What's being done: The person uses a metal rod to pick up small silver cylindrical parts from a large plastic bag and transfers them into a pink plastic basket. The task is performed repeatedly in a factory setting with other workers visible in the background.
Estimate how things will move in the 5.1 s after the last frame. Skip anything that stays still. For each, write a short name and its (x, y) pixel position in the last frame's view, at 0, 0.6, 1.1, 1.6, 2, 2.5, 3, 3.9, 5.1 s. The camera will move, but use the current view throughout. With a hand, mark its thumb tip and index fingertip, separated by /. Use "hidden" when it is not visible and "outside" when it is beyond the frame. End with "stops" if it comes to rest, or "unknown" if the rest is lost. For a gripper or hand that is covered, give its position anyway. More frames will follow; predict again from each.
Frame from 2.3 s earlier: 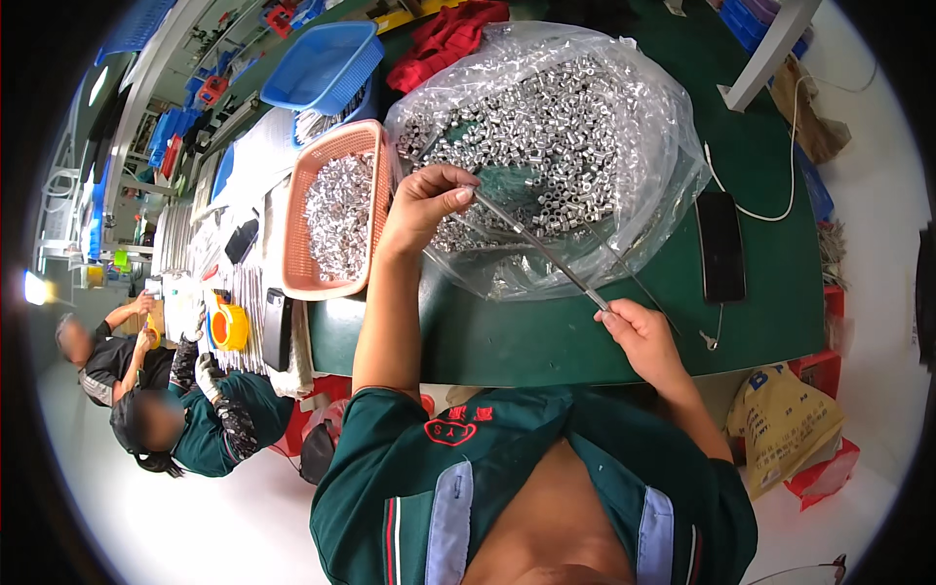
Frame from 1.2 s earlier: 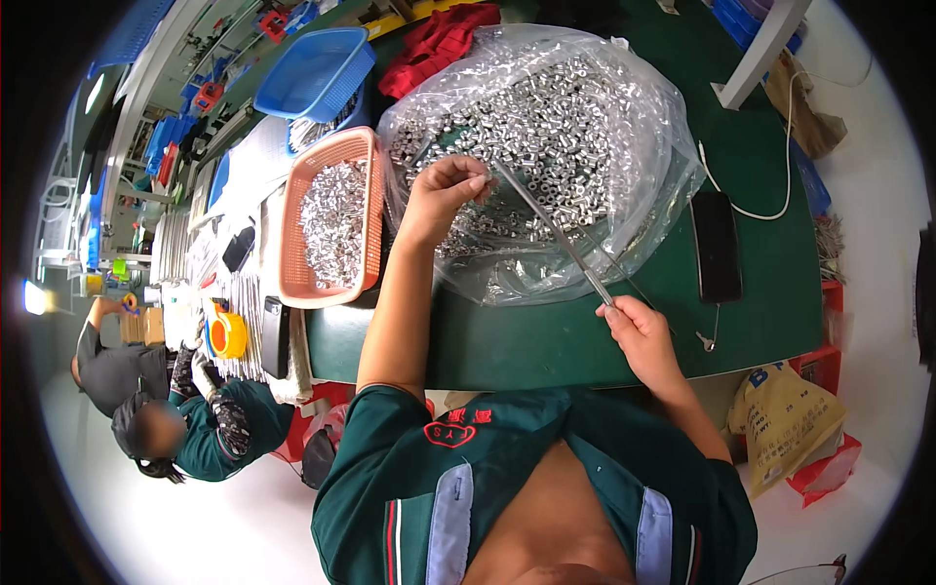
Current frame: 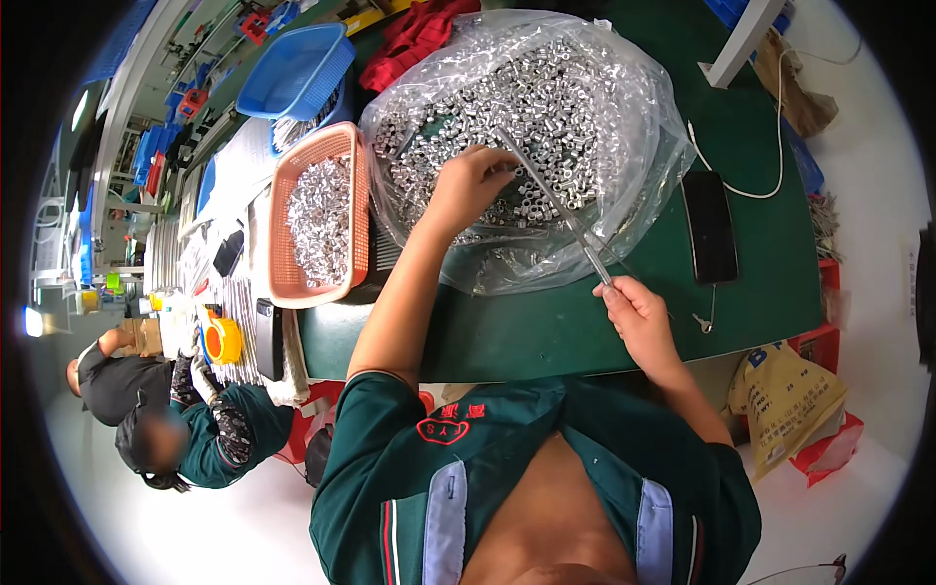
long thin metal rod: (563, 212) (557, 209) (557, 210) (557, 215) (554, 211) (528, 235) (561, 207) stops
left hand: (508, 180)/(511, 160) (495, 182)/(496, 166) (496, 173)/(492, 160) (504, 179)/(500, 165) (489, 161)/(486, 161) (440, 178)/(451, 174) (501, 205)/(498, 190) (501, 175)/(501, 165) (497, 162)/(493, 154)

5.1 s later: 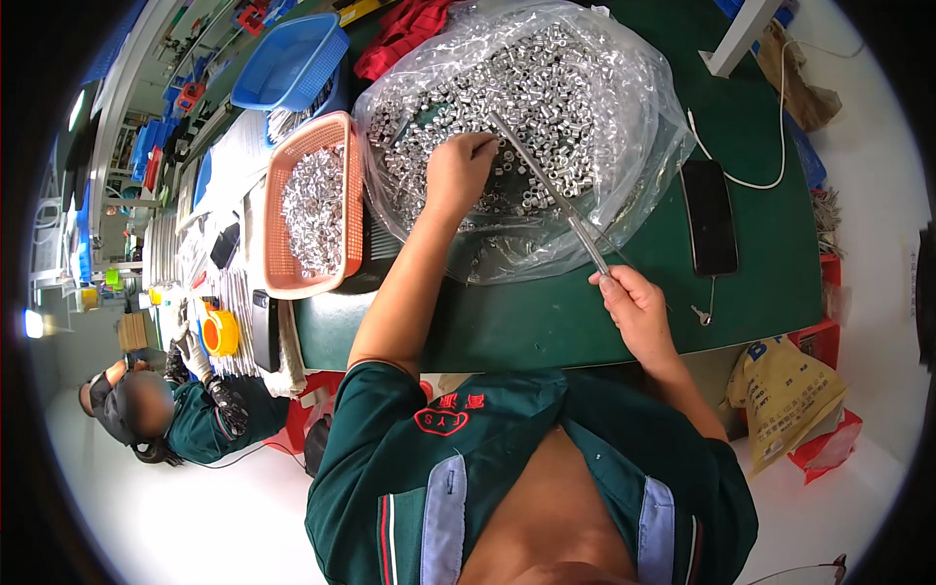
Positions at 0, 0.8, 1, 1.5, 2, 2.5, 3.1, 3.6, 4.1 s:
left hand: (494, 148)/(490, 141) (499, 172)/(492, 161) (497, 169)/(490, 158) (494, 170)/(488, 156) (496, 153)/(492, 142) (481, 150)/(480, 140) (491, 146)/(488, 134) (487, 170)/(483, 156) (477, 161)/(473, 154)

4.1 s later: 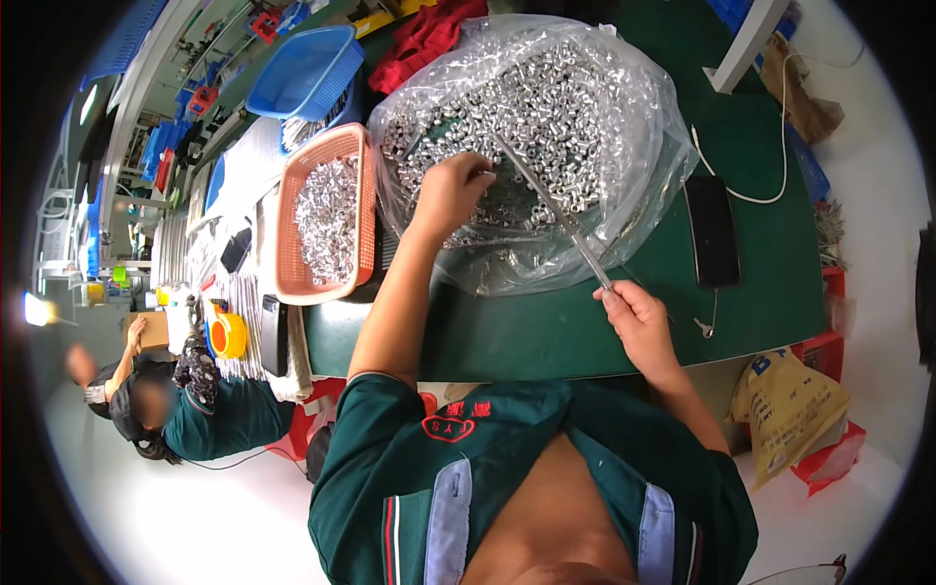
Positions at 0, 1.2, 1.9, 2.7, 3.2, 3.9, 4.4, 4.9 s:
long thin metal rod: (557, 212) (553, 217) (549, 217) (549, 219) (548, 221) (539, 228) (528, 238) (526, 240)
left hand: (489, 175)/(485, 168) (495, 183)/(494, 171) (492, 179)/(494, 169) (502, 176)/(495, 164) (506, 173)/(502, 158) (431, 155)/(443, 154) (440, 178)/(447, 178) (441, 178)/(446, 178)

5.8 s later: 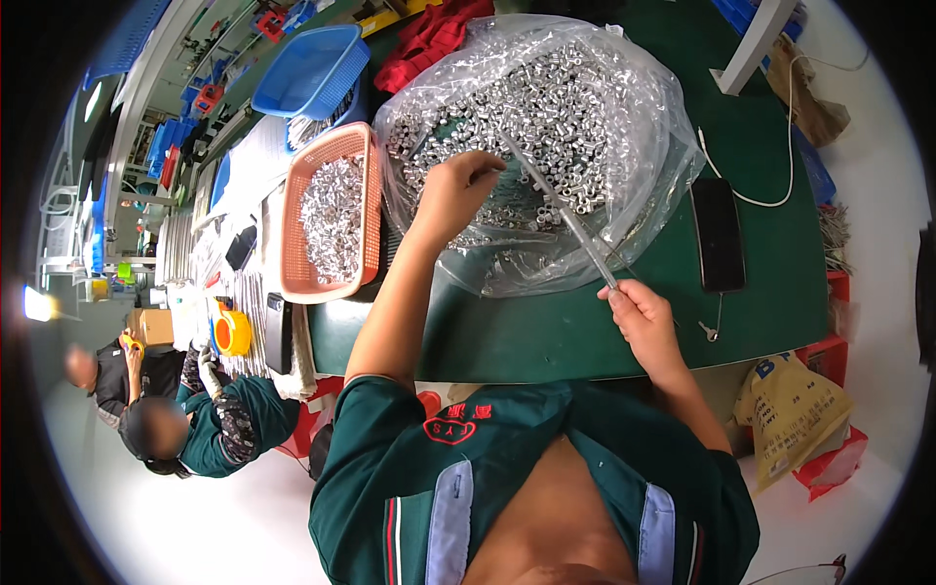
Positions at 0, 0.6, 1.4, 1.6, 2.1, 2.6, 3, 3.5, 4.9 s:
left hand: (492, 178)/(498, 164) (522, 175)/(518, 161) (516, 187)/(525, 174) (509, 192)/(516, 184) (536, 193)/(527, 180) (491, 170)/(485, 160) (507, 195)/(507, 180) (503, 188)/(499, 177) (510, 177)/(509, 155)

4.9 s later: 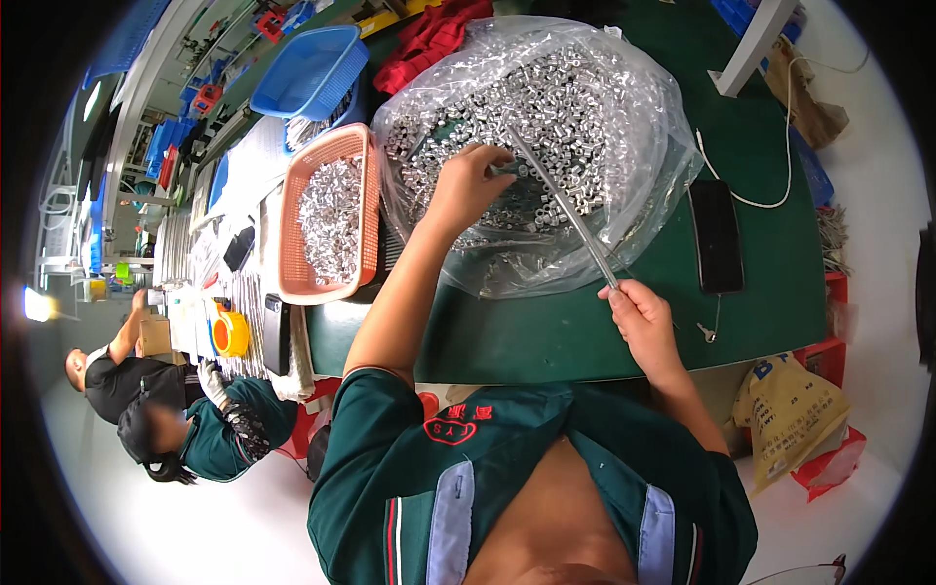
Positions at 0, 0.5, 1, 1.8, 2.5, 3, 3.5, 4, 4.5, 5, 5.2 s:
long thin metal rod: (569, 208) (571, 210) (542, 228) (531, 235) (537, 238) (531, 237) (585, 188) (579, 199) (577, 201) (573, 203) (548, 216)
left hand: (510, 179)/(509, 156) (523, 179)/(523, 162) (440, 162)/(440, 148) (449, 179)/(447, 167) (457, 178)/(455, 167) (498, 222)/(501, 195) (513, 176)/(519, 153) (524, 164)/(529, 154) (517, 176)/(519, 163) (497, 154)/(497, 148) (452, 146)/(465, 140)
right hand: (611, 295)/(603, 300) (612, 296)/(604, 301) (602, 303)/(597, 305) (598, 307)/(597, 308) (598, 307)/(598, 307) (596, 307)/(596, 305) (619, 291)/(608, 295) (616, 293)/(605, 296) (615, 294)/(605, 297) (613, 295)/(604, 298) (604, 299)/(599, 302)

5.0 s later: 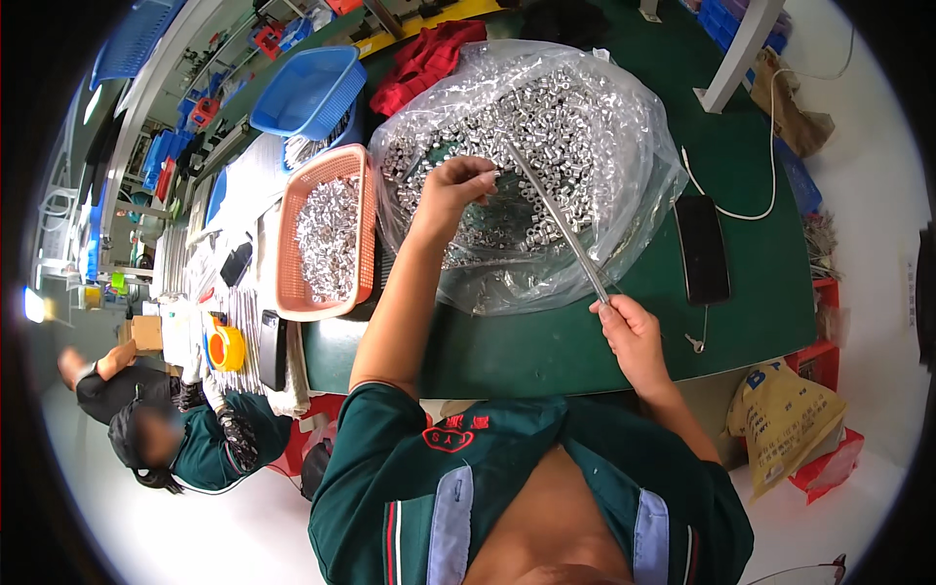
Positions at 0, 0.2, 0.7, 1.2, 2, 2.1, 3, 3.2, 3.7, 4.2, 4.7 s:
long thin metal rod: (563, 222) (539, 235) (532, 240) (535, 240) (556, 228) (557, 228) (555, 228) (555, 229) (557, 227) (557, 230) (532, 244)
left hand: (490, 175)/(490, 170) (447, 168)/(460, 162) (455, 178)/(456, 169) (503, 214)/(491, 187) (484, 195)/(485, 184) (484, 198)/(485, 188) (485, 190)/(486, 178) (492, 196)/(493, 181) (498, 193)/(494, 184) (503, 201)/(503, 191) (446, 178)/(454, 169)

